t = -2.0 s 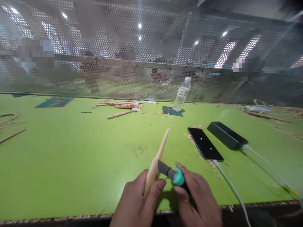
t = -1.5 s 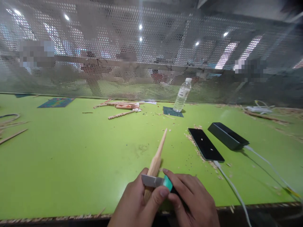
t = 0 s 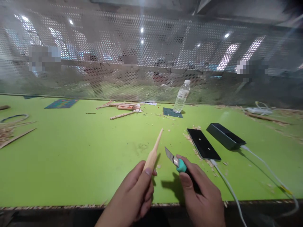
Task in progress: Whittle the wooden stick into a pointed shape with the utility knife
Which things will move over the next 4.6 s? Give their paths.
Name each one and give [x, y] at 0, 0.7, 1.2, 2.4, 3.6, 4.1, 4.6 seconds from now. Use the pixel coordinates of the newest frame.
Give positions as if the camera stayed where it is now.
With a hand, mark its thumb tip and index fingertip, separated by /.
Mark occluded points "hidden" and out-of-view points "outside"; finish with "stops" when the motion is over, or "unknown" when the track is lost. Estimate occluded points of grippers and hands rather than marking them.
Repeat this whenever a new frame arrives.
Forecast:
tapered wooden stick: [151, 161] [151, 162] [153, 162] [154, 162] [155, 161] [152, 161] [157, 164]
teal and black utility knife: [181, 166] [170, 168] [167, 178] [178, 168] [170, 175] [176, 167] [176, 168]
left hand: [153, 166]/[155, 179] [160, 175]/[156, 166] [163, 174]/[160, 181] [159, 167]/[159, 183] [164, 171]/[159, 184] [161, 177]/[158, 170] [158, 168]/[161, 186]
right hand: [179, 172]/[176, 159] [171, 175]/[168, 162] [167, 185]/[164, 169] [177, 175]/[176, 160] [170, 180]/[170, 164] [175, 174]/[174, 161] [174, 176]/[173, 161]

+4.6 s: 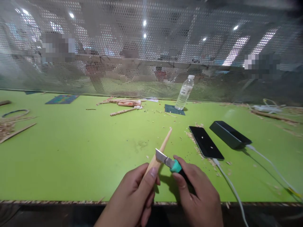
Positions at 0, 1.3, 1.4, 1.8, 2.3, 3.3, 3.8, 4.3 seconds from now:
teal and black utility knife: [176, 166] [171, 174] [177, 170] [167, 181] [178, 171] [178, 168] [167, 180] [172, 173]
left hand: [157, 167]/[160, 185] [165, 171]/[158, 187] [166, 173]/[160, 184] [168, 183]/[163, 184] [163, 172]/[158, 185] [166, 174]/[159, 188] [170, 182]/[159, 186] [167, 172]/[160, 188]
right hand: [174, 175]/[173, 160] [171, 181]/[171, 164] [174, 178]/[173, 161] [167, 188]/[164, 169] [176, 176]/[175, 160] [176, 175]/[177, 158] [168, 187]/[164, 168] [170, 181]/[169, 163]

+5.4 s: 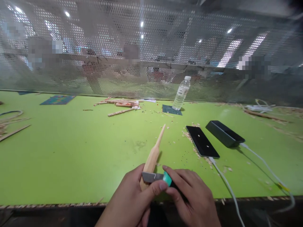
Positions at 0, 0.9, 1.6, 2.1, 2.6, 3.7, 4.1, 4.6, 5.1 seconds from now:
tapered wooden stick: [152, 159] [156, 161] [147, 162] [142, 159] [144, 150] [149, 154] stops
teal and black utility knife: [167, 180] [183, 165] [209, 162] [183, 150] [178, 157] [160, 169] [160, 171] [167, 164] [160, 173]
left hand: [167, 179]/[160, 185] [167, 177]/[159, 190] [147, 164]/[156, 174] [146, 163]/[152, 163] [147, 156]/[151, 158] [157, 166]/[155, 174] [157, 168]/[154, 176] [156, 166]/[152, 180] [158, 171]/[156, 179]
right hand: [168, 187]/[163, 168] [180, 171]/[181, 157] [232, 165]/[187, 154] [172, 157]/[174, 144] [175, 164]/[171, 149] [159, 176]/[156, 161] [158, 178]/[156, 161] [164, 173]/[165, 156] [159, 180]/[155, 163]

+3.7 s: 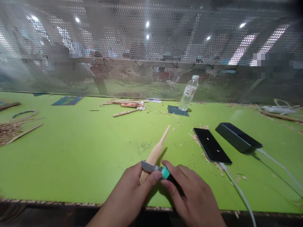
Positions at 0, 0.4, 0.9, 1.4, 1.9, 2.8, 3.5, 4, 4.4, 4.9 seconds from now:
teal and black utility knife: [165, 173] [165, 176] [173, 168] [165, 177] [176, 166] [169, 171] [175, 168] [168, 174] [166, 177] [182, 167]
left hand: [162, 170]/[159, 178] [162, 172]/[159, 180] [161, 170]/[157, 184] [163, 175]/[160, 184] [161, 169]/[156, 184] [165, 178]/[160, 182] [161, 170]/[155, 186] [165, 175]/[157, 183] [163, 172]/[154, 185] [161, 169]/[149, 187]
right hand: [164, 181]/[161, 164] [163, 183]/[161, 164] [169, 178]/[170, 159] [164, 185]/[160, 166] [170, 175]/[172, 157] [167, 178]/[169, 162] [171, 177]/[172, 160] [165, 180]/[164, 164] [163, 186]/[163, 165] [177, 174]/[179, 157]

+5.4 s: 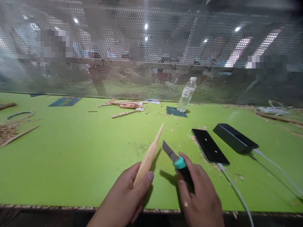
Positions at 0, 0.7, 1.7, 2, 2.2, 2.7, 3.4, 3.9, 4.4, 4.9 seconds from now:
tapered wooden stick: [149, 158] [152, 161] [151, 161] [152, 163] [154, 163] [151, 161] [147, 157] [154, 160] stops
teal and black utility knife: [179, 163] [176, 166] [169, 177] [166, 184] [168, 182] [166, 179] [171, 170] [163, 181] [172, 173] [162, 182]
left hand: [156, 170]/[153, 176] [158, 175]/[154, 178] [161, 180]/[157, 176] [165, 190]/[159, 179] [163, 180]/[157, 186] [161, 178]/[155, 180] [152, 173]/[153, 165] [157, 183]/[157, 163] [160, 174]/[159, 182] [162, 180]/[162, 166]
right hand: [182, 173]/[178, 155] [173, 174]/[175, 158] [164, 184]/[167, 165] [163, 194]/[163, 171] [162, 189]/[164, 168] [164, 187]/[163, 166] [169, 178]/[170, 161] [162, 188]/[162, 165] [166, 181]/[168, 161] [161, 191]/[160, 166]

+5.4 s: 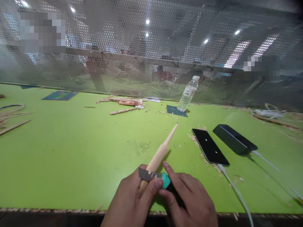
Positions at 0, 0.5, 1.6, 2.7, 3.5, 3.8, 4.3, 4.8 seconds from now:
teal and black utility knife: [165, 181] [172, 172] [172, 171] [178, 167] [184, 164] [170, 176] [168, 179] [180, 168]
left hand: [162, 175]/[160, 188] [160, 173]/[154, 188] [162, 175]/[157, 189] [160, 167]/[151, 197] [152, 164]/[147, 192] [164, 176]/[160, 181] [163, 174]/[160, 186] [163, 176]/[158, 184]
right hand: [162, 190]/[164, 165] [167, 179]/[170, 158] [168, 180]/[170, 159] [175, 176]/[177, 156] [182, 172]/[183, 154] [169, 183]/[166, 164] [167, 189]/[165, 166] [177, 176]/[178, 158]

